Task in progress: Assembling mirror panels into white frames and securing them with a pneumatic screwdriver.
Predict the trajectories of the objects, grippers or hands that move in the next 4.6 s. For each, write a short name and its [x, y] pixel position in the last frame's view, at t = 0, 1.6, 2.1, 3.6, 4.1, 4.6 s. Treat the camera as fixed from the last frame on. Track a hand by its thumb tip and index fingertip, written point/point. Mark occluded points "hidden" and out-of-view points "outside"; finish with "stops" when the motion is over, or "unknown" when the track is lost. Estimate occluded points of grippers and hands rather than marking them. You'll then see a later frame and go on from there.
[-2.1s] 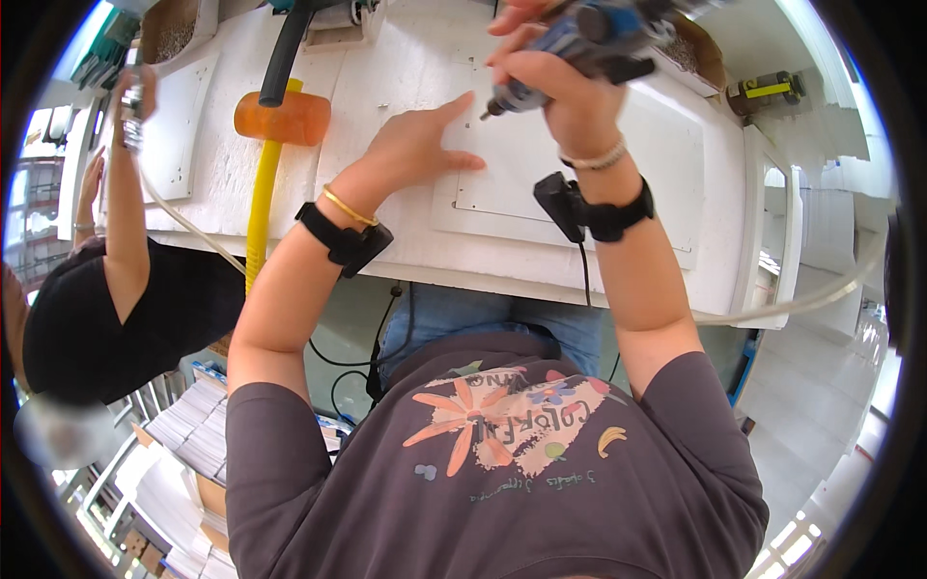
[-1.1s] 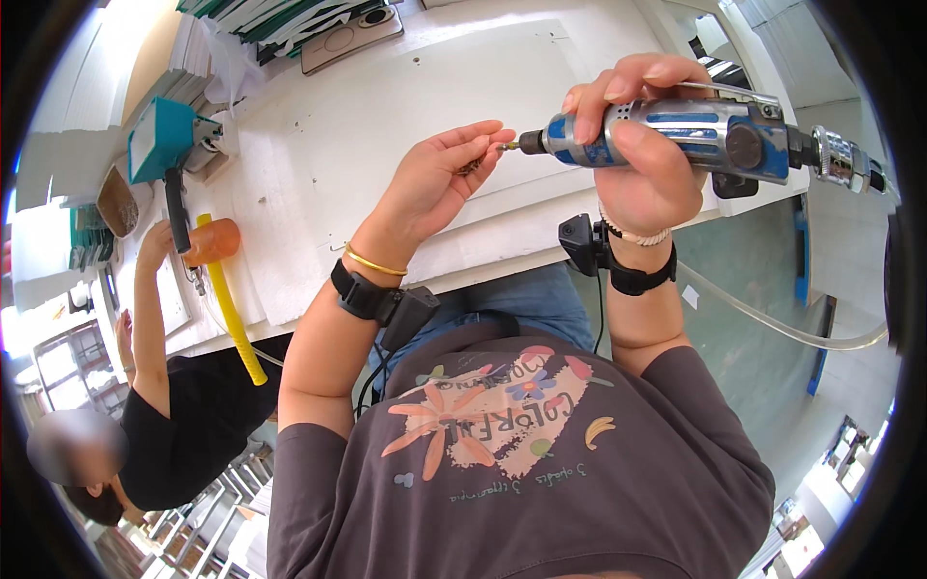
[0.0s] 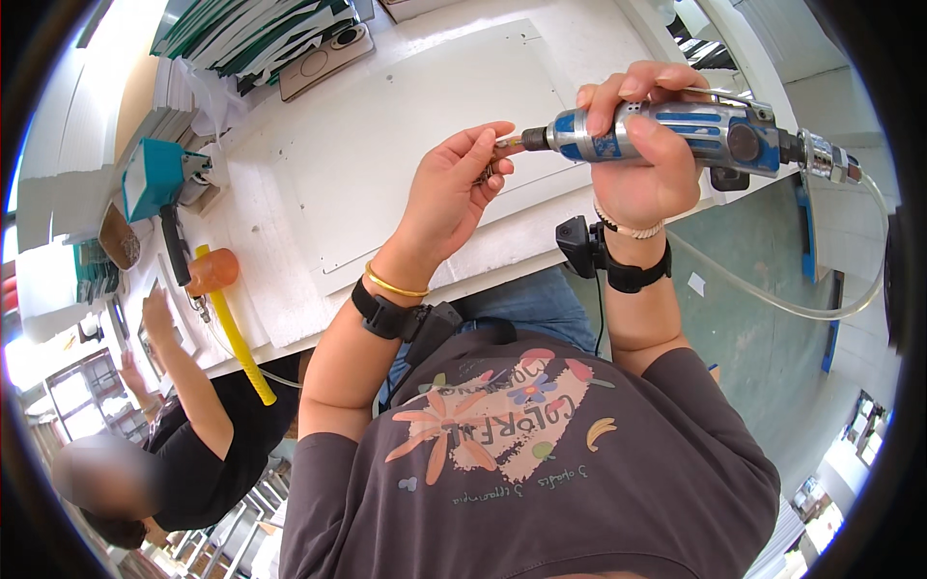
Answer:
blue and silver pneumatic screwdriver: [669, 135] [667, 53] [674, 61] [594, 27] [596, 26] [614, 22]
handful of small screws: [485, 172] hidden hidden hidden hidden [459, 129]
left hand: [487, 131]/[510, 130] [500, 62]/[496, 42] [536, 103]/[500, 50] [542, 138]/[504, 53] [542, 137]/[504, 54] [476, 103]/[491, 98]
right hand: [640, 129]/[666, 77] [622, 42]/[631, 25] [626, 50]/[636, 31] [553, 31]/[557, 15] [558, 28]/[562, 17] [565, 38]/[568, 8]

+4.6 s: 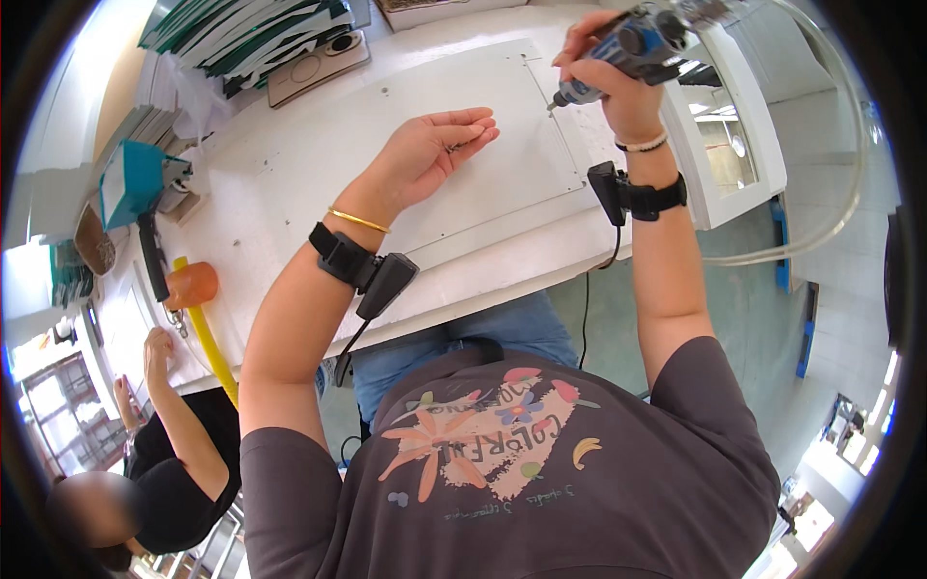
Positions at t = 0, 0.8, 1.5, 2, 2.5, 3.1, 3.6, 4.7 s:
blue and silver pneumatic screwdriver: [626, 52] [510, 196] [362, 289] [308, 201] [224, 106] [215, 119] [219, 123] [201, 131]
handful of small screws: [453, 148] [376, 217] [345, 238] [333, 246] [297, 270] [286, 261] [277, 254] [281, 223]
left hand: [474, 122]/[488, 117] [365, 180]/[382, 176] [328, 202]/[343, 199] [311, 212]/[330, 208] [277, 240]/[295, 225] [270, 237]/[280, 218] [260, 227]/[266, 214] [258, 196]/[268, 190]
right hand: [575, 64]/[581, 33] [434, 220]/[441, 126] [325, 287]/[292, 234] [292, 221]/[266, 153] [210, 127]/[202, 102] [204, 147]/[196, 126] [208, 149]/[200, 129] [200, 162]/[172, 140]

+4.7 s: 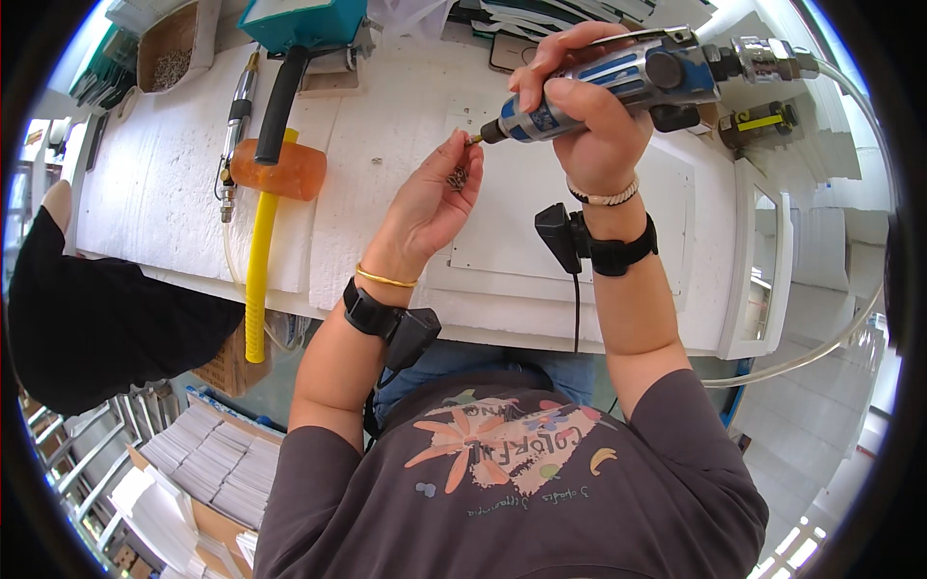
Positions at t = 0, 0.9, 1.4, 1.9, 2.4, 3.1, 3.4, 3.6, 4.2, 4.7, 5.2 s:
blue and silver pneumatic screwdriver: [620, 84] [571, 42] [532, 37] [538, 39] [695, 156] [733, 208] [730, 168] [713, 128] [676, 90] [678, 96] [742, 179]
handful of small screws: [458, 178] [461, 199] [462, 209] [457, 193] [510, 202] [566, 220] [569, 210] [567, 213] hidden hidden [576, 203]
left hand: [454, 136]/[466, 139] [469, 175]/[487, 161] [466, 173]/[482, 174] [469, 149]/[483, 152] [518, 161]/[535, 169] [581, 178]/[591, 203] [579, 172]/[598, 193] [580, 192]/[593, 193] [583, 191]/[586, 196] [575, 173]/[580, 172] [590, 168]/[602, 186]
right hand: [569, 91]/[563, 41] [525, 49]/[531, 28] [491, 47]/[499, 29] [505, 43]/[512, 25] [670, 149]/[679, 109] [718, 202]/[731, 168] [708, 155]/[717, 130] [684, 118]/[690, 97] [646, 91]/[652, 75] [653, 89]/[657, 75] [721, 174]/[726, 143]

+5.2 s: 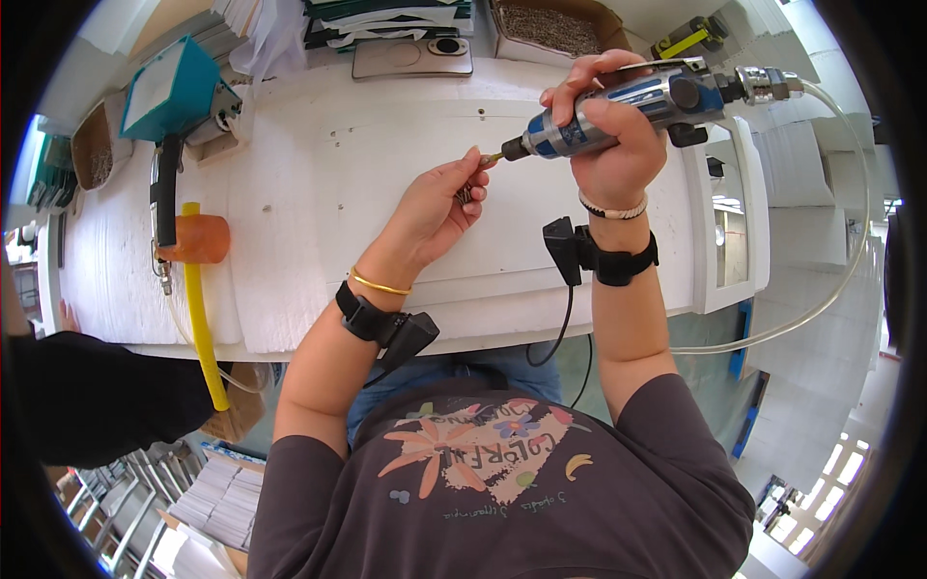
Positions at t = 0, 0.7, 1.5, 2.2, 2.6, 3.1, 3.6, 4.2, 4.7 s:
blue and silver pneumatic screwdriver: [632, 107] [665, 156] [686, 106] [675, 91] [657, 79] [672, 86] [720, 155] [719, 167] [700, 118]
handful of small screws: [465, 193] [490, 206] [522, 209] [519, 215] [535, 214] [547, 198] [558, 182] [559, 186] [559, 195]
left hand: [470, 151]/[491, 166] [510, 168]/[525, 185] [541, 190]/[555, 188] [545, 176]/[544, 203] [556, 181]/[560, 203] [568, 152]/[573, 161] [578, 145]/[583, 165] [582, 150]/[585, 174] [582, 176]/[591, 182]
right hand: [600, 110]/[595, 70] [649, 154]/[657, 114] [661, 94]/[666, 83] [647, 83]/[652, 70] [630, 79]/[633, 65] [646, 81]/[651, 66] [699, 147]/[703, 119] [702, 161]/[705, 134] [675, 108]/[680, 92]

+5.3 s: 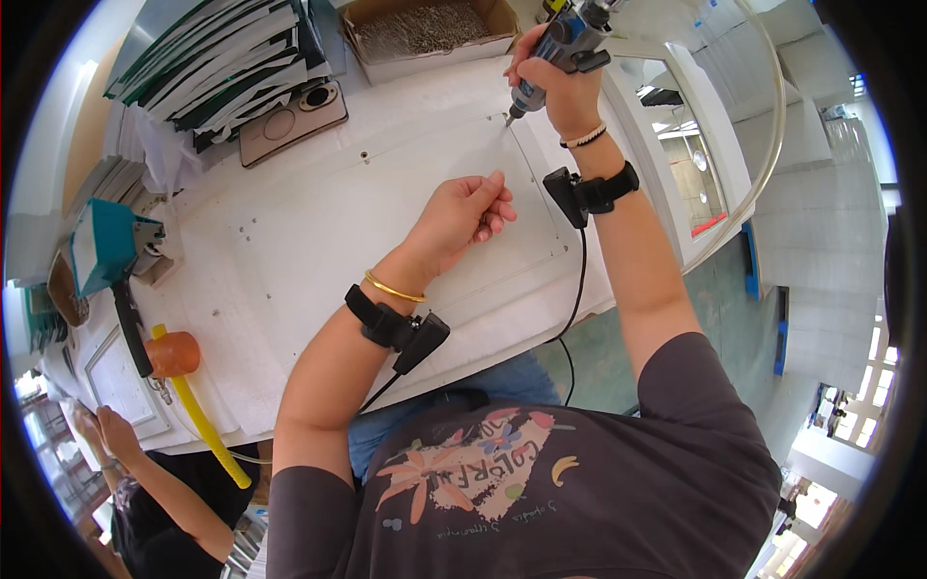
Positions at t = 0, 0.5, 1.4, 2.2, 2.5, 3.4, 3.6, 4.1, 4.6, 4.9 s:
blue and silver pneumatic screwdriver: [556, 51] [556, 44] [681, 202] [682, 228] [672, 225] [649, 192] [687, 237] [691, 269] [691, 272] [672, 257]
handful of small screws: [484, 219] [489, 227] [500, 243] [505, 267] [499, 268] [492, 272] [495, 272] [497, 282] [498, 289] [486, 307]
left hand: [497, 177]/[507, 199] [491, 182]/[503, 187] [520, 201]/[528, 223] [518, 241]/[534, 245] [511, 243]/[528, 241] [505, 238]/[514, 253] [513, 232]/[521, 250] [514, 235]/[523, 261] [509, 240]/[526, 269] [494, 277]/[505, 289]
right hand: [527, 65]/[523, 50] [533, 51]/[532, 31] [654, 200]/[661, 159] [648, 223]/[654, 192] [633, 223]/[635, 202] [610, 196]/[615, 173] [640, 230]/[648, 197] [657, 268]/[670, 218] [661, 272]/[673, 227] [626, 251]/[634, 222]

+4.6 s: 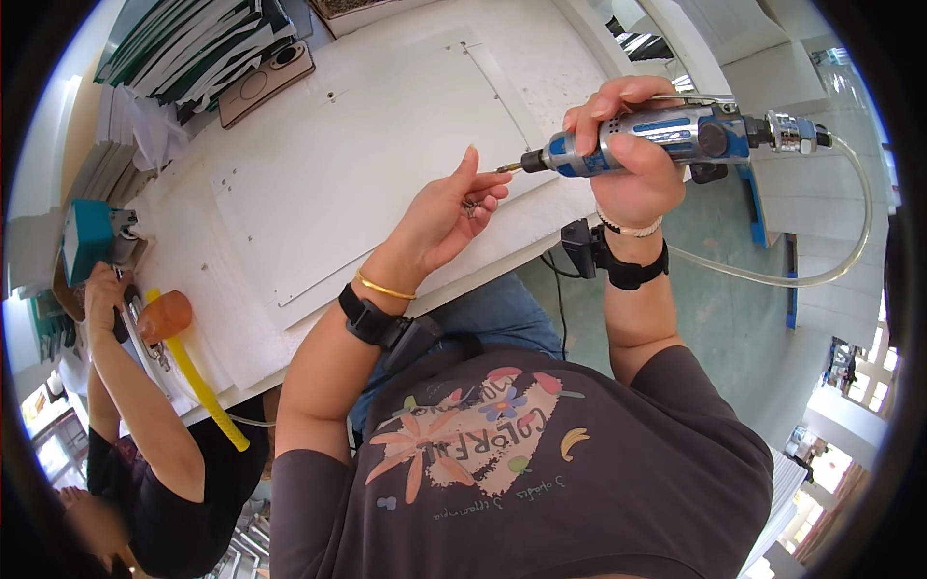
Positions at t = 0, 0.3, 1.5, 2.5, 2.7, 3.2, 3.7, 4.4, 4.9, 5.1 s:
blue and silver pneumatic screwdriver: [659, 140] [641, 138] [605, 115] [476, 211] [461, 199] [441, 194] [429, 179] [320, 333] [312, 345] [305, 338]
handful of small screws: [471, 206] [459, 224] [412, 266] [384, 303] [379, 308] [364, 325] [350, 326] [326, 326] [322, 332] [321, 332]
left hand: [477, 154]/[498, 183] [464, 192]/[477, 203] [420, 226]/[438, 244] [367, 260]/[400, 270] [376, 279]/[397, 280] [364, 297]/[385, 286] [340, 289]/[359, 296] [308, 292]/[325, 294] [299, 296]/[317, 296] [295, 297]/[312, 297]
right hand: [625, 144]/[627, 95] [589, 136]/[591, 106] [549, 130]/[548, 96] [423, 239]/[408, 181] [407, 227]/[396, 178] [388, 224]/[378, 184] [379, 218]/[367, 184] [306, 350]/[270, 295] [296, 351]/[264, 303] [291, 346]/[256, 302]

